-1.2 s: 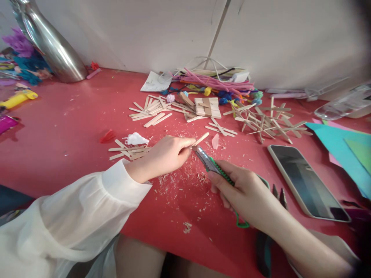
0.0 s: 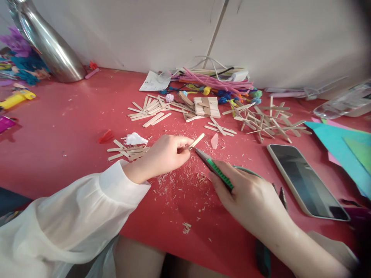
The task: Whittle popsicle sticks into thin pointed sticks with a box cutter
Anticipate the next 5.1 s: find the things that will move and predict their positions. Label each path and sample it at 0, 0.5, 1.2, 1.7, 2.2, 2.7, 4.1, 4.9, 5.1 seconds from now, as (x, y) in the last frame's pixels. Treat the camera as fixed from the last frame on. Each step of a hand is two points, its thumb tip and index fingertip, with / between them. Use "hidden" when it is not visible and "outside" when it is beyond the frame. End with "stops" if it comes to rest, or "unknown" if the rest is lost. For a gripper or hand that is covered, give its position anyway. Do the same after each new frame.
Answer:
green box cutter: (217, 171) (227, 161) (232, 167) (231, 165) (228, 158) (215, 165) (220, 163) (212, 161) (210, 160)
wooden popsicle stick: (192, 145) (197, 148) (209, 160) (205, 157) (206, 150) (188, 144) (197, 136) (198, 141) (197, 142)
left hand: (186, 151)/(194, 154) (194, 152)/(202, 148) (202, 155)/(201, 160) (200, 140)/(185, 160) (209, 131)/(199, 148) (191, 133)/(183, 144) (192, 143)/(197, 135) (190, 148)/(202, 138) (190, 148)/(201, 141)
right hand: (218, 172)/(211, 167) (218, 159)/(220, 167) (216, 155)/(218, 165) (216, 153)/(216, 161) (212, 155)/(216, 160) (217, 170)/(205, 154) (215, 163)/(208, 161) (221, 171)/(212, 158) (230, 175)/(213, 157)

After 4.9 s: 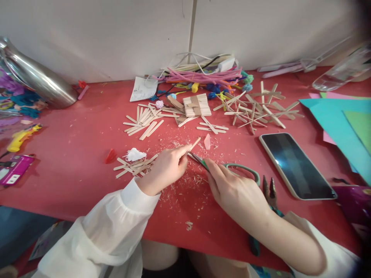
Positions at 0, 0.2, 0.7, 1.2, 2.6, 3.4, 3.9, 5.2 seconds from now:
green box cutter: (206, 165) (203, 165) (207, 167) (210, 168) (228, 158) (216, 165) (211, 169) (213, 170)
wooden popsicle stick: (191, 148) (190, 149) (188, 151) (188, 152) (202, 167) (191, 146) (189, 144) (192, 144)
left hand: (184, 157)/(194, 144) (184, 157)/(194, 147) (184, 156)/(192, 147) (187, 157)/(195, 151) (202, 172)/(200, 178) (191, 152)/(190, 164) (187, 151)/(189, 159) (189, 154)/(191, 162)
right hand: (214, 174)/(206, 161) (221, 177)/(206, 162) (217, 176)/(201, 160) (225, 177)/(203, 160) (213, 158)/(211, 157) (209, 170)/(206, 153) (210, 174)/(201, 160) (207, 175)/(199, 163)

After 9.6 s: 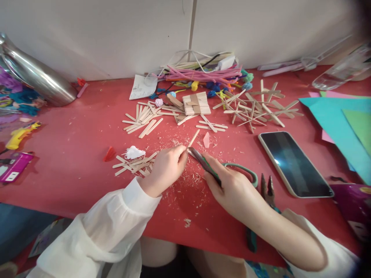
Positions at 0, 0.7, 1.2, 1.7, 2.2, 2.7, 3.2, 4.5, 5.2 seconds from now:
green box cutter: (210, 169) (215, 172) (208, 169) (214, 170) (208, 168) (202, 162) (213, 169) (213, 167) (211, 166)
left hand: (187, 153)/(186, 161) (186, 151)/(187, 159) (186, 153)/(183, 163) (187, 152)/(185, 160) (185, 152)/(186, 160) (187, 152)/(186, 161) (186, 152)/(186, 160) (184, 152)/(178, 159) (184, 152)/(180, 160)
right hand: (210, 172)/(201, 156) (203, 173)/(198, 165) (210, 174)/(201, 157) (205, 170)/(198, 160) (208, 172)/(200, 160) (217, 174)/(202, 155) (206, 171)/(199, 161) (206, 169)/(199, 157) (208, 170)/(201, 156)

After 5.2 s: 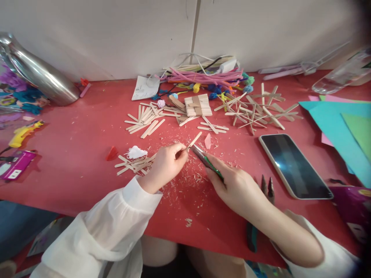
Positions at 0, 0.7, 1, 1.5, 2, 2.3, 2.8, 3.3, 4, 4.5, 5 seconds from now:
green box cutter: (213, 166) (203, 156) (203, 156) (218, 164) (221, 158) (218, 162) (217, 164) (216, 165) (217, 175) (214, 168) (214, 165)
left hand: (186, 152)/(182, 160) (185, 155)/(182, 162) (185, 154)/(178, 162) (186, 149)/(182, 159) (186, 149)/(183, 158) (187, 148)/(185, 158) (185, 151)/(181, 160) (184, 152)/(182, 160) (189, 148)/(189, 154) (187, 148)/(186, 158) (189, 147)/(188, 157)
right hand: (209, 170)/(202, 157) (220, 174)/(202, 154) (215, 171)/(202, 154) (214, 165)/(206, 149) (213, 161)/(209, 156) (209, 166)/(210, 170) (212, 166)/(208, 158) (215, 167)/(208, 155) (204, 167)/(208, 175) (206, 172)/(207, 177) (209, 169)/(204, 166)

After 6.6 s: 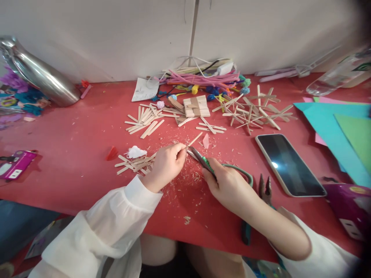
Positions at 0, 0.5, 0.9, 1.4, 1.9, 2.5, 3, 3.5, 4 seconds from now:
green box cutter: (206, 165) (204, 160) (213, 168) (204, 163) (207, 162) (208, 162) (214, 160) (215, 162) (216, 164)
right hand: (205, 170)/(206, 172) (218, 173)/(210, 164) (204, 168)/(207, 176) (209, 172)/(206, 169) (210, 168)/(210, 168) (209, 168)/(208, 170) (209, 163)/(216, 171) (208, 165)/(216, 175) (207, 165)/(216, 176)

